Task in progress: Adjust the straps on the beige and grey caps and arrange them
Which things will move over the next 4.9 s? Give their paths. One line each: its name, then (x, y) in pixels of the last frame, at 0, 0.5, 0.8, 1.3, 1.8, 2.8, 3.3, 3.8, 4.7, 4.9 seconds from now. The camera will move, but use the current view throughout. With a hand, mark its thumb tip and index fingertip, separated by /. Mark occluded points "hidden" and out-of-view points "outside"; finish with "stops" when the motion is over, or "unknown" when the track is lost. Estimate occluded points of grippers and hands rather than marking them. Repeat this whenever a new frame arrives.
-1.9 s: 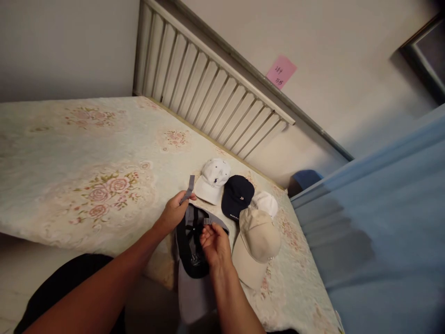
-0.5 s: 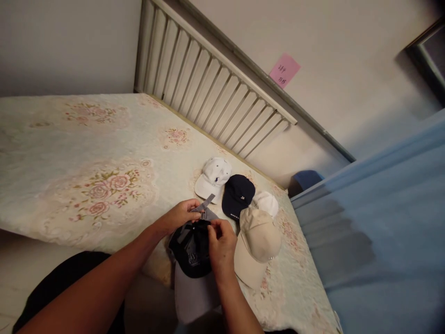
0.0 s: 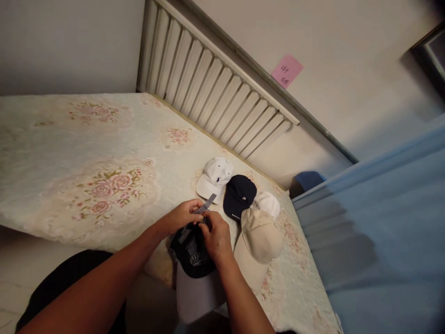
left hand: (204, 219)/(205, 214) (201, 203)/(206, 207) (202, 208)/(203, 208) (201, 208)/(202, 207) (204, 214)/(204, 218) (206, 221)/(203, 222) (206, 222)/(201, 224) (206, 224)/(206, 221) (205, 228)/(208, 226) (204, 227)/(206, 225)
right hand: (203, 224)/(201, 215) (206, 224)/(205, 217) (208, 224)/(207, 217) (211, 222)/(210, 215) (214, 221)/(214, 214) (209, 226)/(209, 217) (205, 228)/(206, 221) (209, 226)/(206, 219) (215, 224)/(212, 222) (222, 223)/(220, 220)

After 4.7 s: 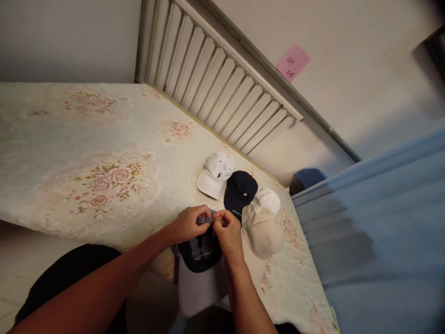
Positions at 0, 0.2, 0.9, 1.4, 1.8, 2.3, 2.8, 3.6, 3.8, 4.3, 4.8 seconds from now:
left hand: (206, 223)/(209, 222) (205, 223)/(208, 221) (208, 220)/(209, 217) (205, 213)/(209, 210) (196, 230)/(201, 205) (190, 209)/(192, 211) (196, 214)/(206, 203) (208, 222)/(214, 218) (210, 225)/(215, 224) (210, 224)/(206, 224) (209, 222)/(205, 224)
right hand: (217, 220)/(214, 218) (224, 218)/(221, 216) (213, 229)/(210, 230) (219, 218)/(219, 218) (223, 218)/(224, 218) (227, 218)/(226, 218) (228, 219)/(227, 218) (223, 219)/(224, 222) (222, 219)/(224, 224) (217, 221)/(220, 223) (217, 221)/(220, 225)

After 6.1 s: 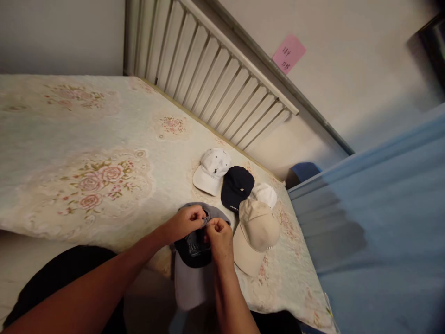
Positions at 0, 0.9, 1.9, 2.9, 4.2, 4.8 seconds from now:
left hand: (202, 222)/(197, 222) (200, 223)/(195, 222) (205, 228)/(204, 220) (206, 225)/(206, 219) (205, 230)/(206, 225) (204, 226)/(205, 223)
right hand: (209, 226)/(208, 227) (206, 226)/(205, 227) (213, 227)/(210, 230) (211, 227)/(208, 228) (222, 225)/(222, 229) (215, 220)/(213, 218)

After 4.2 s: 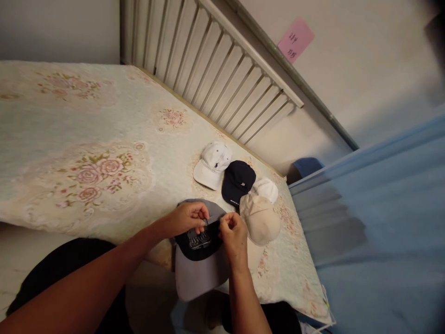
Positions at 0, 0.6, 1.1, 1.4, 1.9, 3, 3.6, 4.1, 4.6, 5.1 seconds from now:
grey baseball cap: (200, 244) (198, 244) (201, 243) (204, 244) (221, 245) (256, 274) (265, 279) (267, 282) (264, 277) (262, 277)
left hand: (206, 224)/(206, 219) (205, 220)/(206, 217) (191, 209)/(196, 205) (196, 216)/(200, 216) (213, 268)/(213, 262) (217, 245)/(230, 224) (214, 251)/(228, 222) (225, 254)/(240, 230) (228, 253)/(237, 229) (220, 252)/(232, 229)
right hand: (223, 219)/(223, 223) (216, 214)/(214, 213) (226, 210)/(224, 211) (234, 205)/(224, 204) (253, 224)/(245, 213) (293, 265)/(301, 264) (309, 272)/(318, 267) (310, 275)/(309, 265) (303, 272)/(308, 267) (310, 277)/(311, 270)

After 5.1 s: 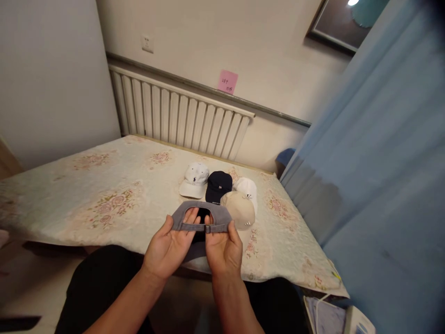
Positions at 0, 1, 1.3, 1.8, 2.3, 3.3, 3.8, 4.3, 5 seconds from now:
left hand: (169, 215)/(187, 209) (157, 214)/(176, 206) (171, 219)/(184, 211) (175, 217)/(187, 206) (168, 214)/(181, 205) (177, 215)/(185, 204) (192, 220)/(201, 211) (203, 226)/(210, 219) (183, 225)/(187, 208)
right hand: (231, 219)/(227, 213) (235, 220)/(231, 213) (240, 221)/(235, 213) (232, 221)/(230, 215) (236, 223)/(235, 216) (225, 221)/(223, 211) (218, 226)/(222, 213) (211, 230)/(211, 222) (226, 225)/(220, 216)

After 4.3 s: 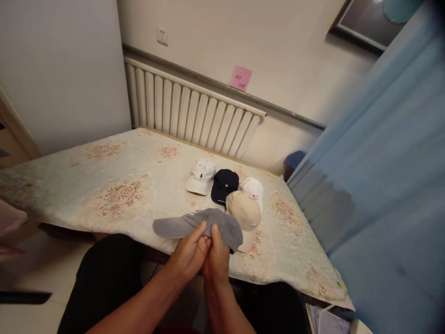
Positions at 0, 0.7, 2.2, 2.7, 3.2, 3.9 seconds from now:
grey baseball cap: (207, 227) (201, 228) (198, 235) (200, 238) (195, 219) (185, 214)
left hand: (210, 224)/(217, 217) (190, 221)/(194, 204) (177, 223)/(180, 221) (184, 222)/(197, 220) (186, 214)/(193, 209) (194, 214)/(192, 212)
right hand: (217, 227)/(217, 219) (233, 224)/(227, 214) (227, 226)/(223, 218) (227, 222)/(216, 217) (220, 226)/(219, 219) (204, 244)/(200, 224)

